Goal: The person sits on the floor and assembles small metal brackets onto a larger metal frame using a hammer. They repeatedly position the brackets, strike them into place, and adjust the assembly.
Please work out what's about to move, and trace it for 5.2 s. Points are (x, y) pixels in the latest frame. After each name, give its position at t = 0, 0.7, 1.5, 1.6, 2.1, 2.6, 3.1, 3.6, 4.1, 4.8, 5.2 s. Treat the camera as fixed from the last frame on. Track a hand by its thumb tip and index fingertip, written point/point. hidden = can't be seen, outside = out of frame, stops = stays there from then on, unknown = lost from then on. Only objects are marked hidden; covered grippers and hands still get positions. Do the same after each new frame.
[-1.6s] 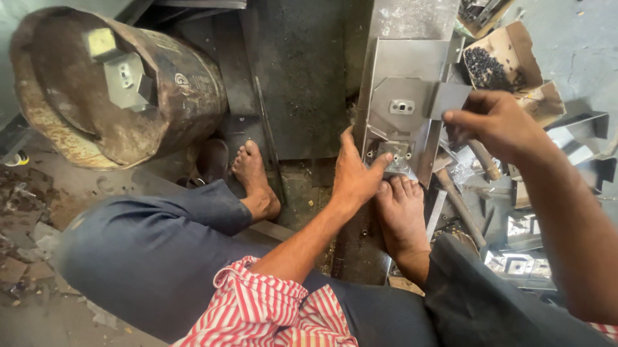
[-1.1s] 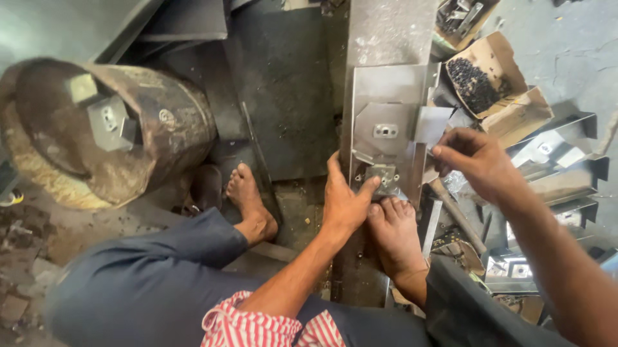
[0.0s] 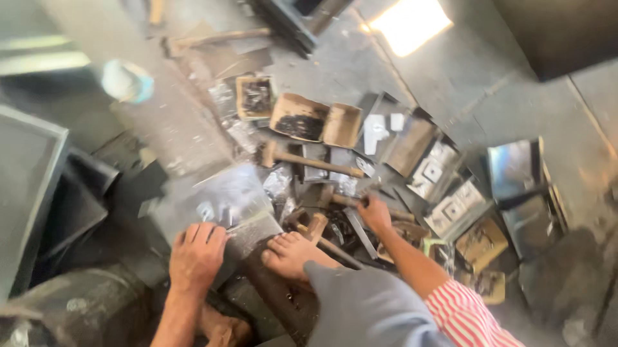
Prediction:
metal channel frame with pivoting bracket plate: (217, 207) (225, 184) (216, 177) (215, 175) (211, 175) (195, 162) (195, 162) (203, 170) (198, 168) (205, 154) (205, 163)
left hand: (230, 232)/(220, 233) (204, 197)/(181, 185) (225, 236)/(189, 201) (224, 236)/(186, 199) (222, 234)/(178, 198) (211, 221)/(168, 190) (223, 205)/(163, 194) (223, 198)/(168, 191) (222, 198)/(167, 191) (217, 185)/(158, 169) (227, 191)/(168, 182)
right hand: (358, 204)/(364, 200) (379, 187)/(382, 182) (249, 215)/(236, 218) (242, 213)/(228, 213) (246, 214)/(233, 200) (236, 200)/(220, 188) (234, 201)/(219, 189) (271, 263)/(251, 261) (280, 286)/(272, 277) (242, 181)/(235, 173) (257, 181)/(259, 181)

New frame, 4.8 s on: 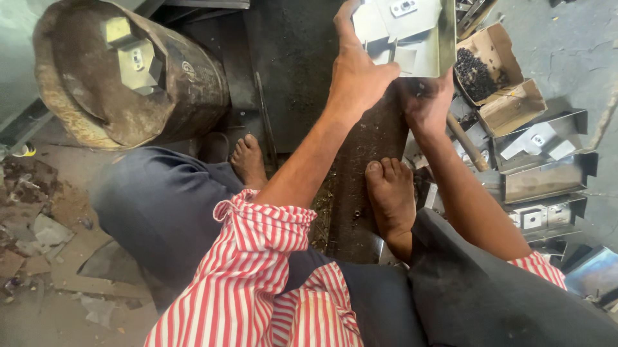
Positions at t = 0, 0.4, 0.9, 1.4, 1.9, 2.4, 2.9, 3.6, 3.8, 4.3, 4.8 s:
metal channel frame with pivoting bracket plate: (406, 21) (397, 32) (400, 30) (401, 4) (378, 10) (379, 11) (390, 7) (397, 5) (400, 3) (396, 21) (405, 16)
ball-peen hammer with light wooden handle: hidden hidden hidden hidden (401, 180) (401, 180) (434, 171) (441, 96) (423, 135) (416, 152) (416, 152)
left hand: (392, 65)/(356, 2) (386, 80)/(349, 25) (385, 76)/(348, 20) (389, 77)/(349, 24) (371, 78)/(337, 26) (373, 81)/(338, 27) (382, 78)/(346, 29) (385, 73)/(347, 19) (384, 74)/(348, 18) (386, 64)/(350, 12) (389, 69)/(352, 13)
right hand: (404, 81)/(409, 66) (419, 92)/(415, 93) (418, 87)/(415, 88) (375, 178)/(376, 166) (415, 187)/(430, 179) (372, 184)/(374, 170) (424, 203)/(421, 196) (435, 159)/(439, 154) (433, 183)/(440, 173) (369, 191)/(364, 173) (378, 171)/(374, 159)

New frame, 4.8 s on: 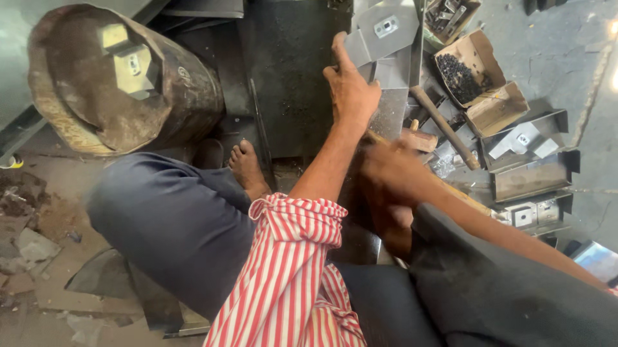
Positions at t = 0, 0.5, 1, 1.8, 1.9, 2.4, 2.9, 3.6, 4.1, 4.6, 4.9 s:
metal channel frame with pivoting bracket plate: (388, 31) (386, 28) (385, 30) (385, 32) (382, 36) (382, 35) (385, 29) (375, 30) stops
ball-peen hammer with light wooden handle: (439, 185) (439, 185) (439, 185) (449, 117) (419, 104) (550, 106) (418, 125) (395, 149) stops
left hand: (376, 80)/(339, 29) (376, 80)/(339, 30) (377, 78)/(338, 29) (373, 82)/(336, 33) (372, 86)/(334, 37) (370, 83)/(333, 35) (372, 86)/(335, 38) (350, 61)/(337, 37) (364, 86)/(329, 34) stops
right hand: (370, 177)/(365, 166) (388, 82)/(395, 69) (393, 90)/(402, 74) (453, 152)/(454, 143) (430, 146)/(436, 130) (478, 141)/(472, 136) (425, 163)/(433, 156) (403, 98)/(413, 75) (378, 86)/(382, 64) (385, 81)/(390, 81) (388, 87)/(390, 78)

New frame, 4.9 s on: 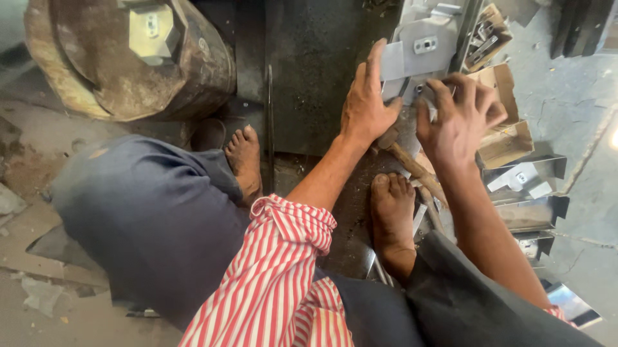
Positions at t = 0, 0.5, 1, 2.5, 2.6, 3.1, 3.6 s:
metal channel frame with pivoting bracket plate: (428, 46) (430, 47) (423, 52) (421, 67) (422, 72) (421, 84) (432, 71)
ball-peen hammer with light wooden handle: (415, 169) (415, 169) (548, 129) (427, 168) (432, 175) (430, 184) (420, 182)
small dark metal sleeve nut: (419, 90) (392, 136) (368, 177) stops
left hand: (399, 100)/(378, 40) (399, 100)/(378, 40) (399, 97)/(376, 41) (400, 93)/(377, 40) (400, 94)/(376, 44) (392, 98)/(382, 62) (397, 97)/(391, 41)
right hand: (425, 107)/(429, 99) (378, 184)/(378, 168) (498, 208)/(490, 206) (437, 200)/(447, 195) (432, 199)/(444, 189) (359, 208)/(373, 188) (399, 187)/(399, 175)

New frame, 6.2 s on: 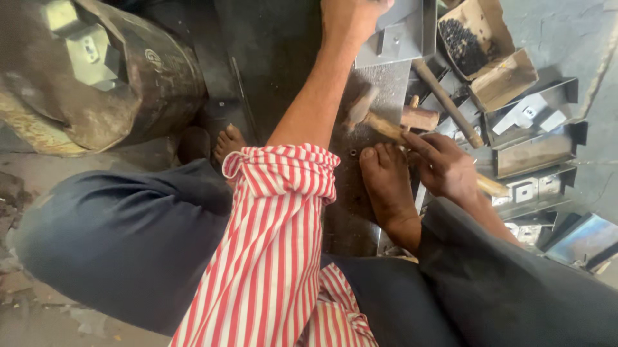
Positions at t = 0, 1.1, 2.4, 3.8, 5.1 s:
metal channel frame with pivoting bracket plate: (401, 21) (405, 16) (402, 24) (395, 10) hidden
ball-peen hammer with light wooden handle: (410, 141) (402, 139) (486, 97) (426, 151) (434, 113)
small dark metal sleeve nut: (353, 152) (390, 56) (387, 60) (351, 155) (351, 158)
left hand: outside outside/(378, 1) (393, 1)/outside outside unknown
right hand: (412, 155)/(407, 133) (398, 56)/(407, 42) (468, 146)/(467, 150) (356, 166)/(358, 149) (415, 149)/(422, 147)

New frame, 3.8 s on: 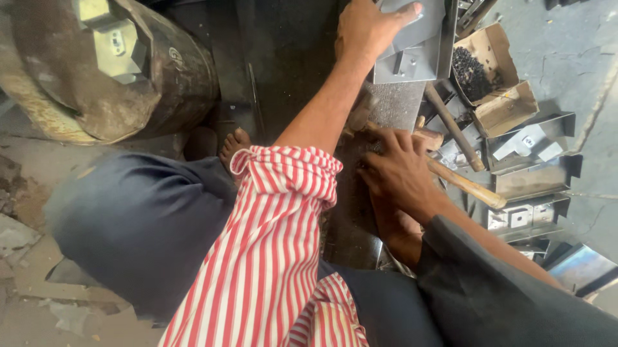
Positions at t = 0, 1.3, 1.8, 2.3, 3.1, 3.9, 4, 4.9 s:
metal channel frame with pivoting bracket plate: (417, 31) hidden hidden (417, 20) (422, 24) (418, 30) (419, 27) (407, 19)
ball-peen hammer with light wooden handle: (436, 168) (448, 133) (430, 145) (436, 152) (466, 110) (493, 120) (490, 130) (420, 159)
right hand: (367, 177)/(370, 160) (427, 165)/(434, 163) (391, 171)/(398, 166) (424, 186)/(427, 189) (447, 157)/(443, 159) (465, 156)/(461, 162) (462, 162)/(458, 166) (423, 159)/(429, 153)

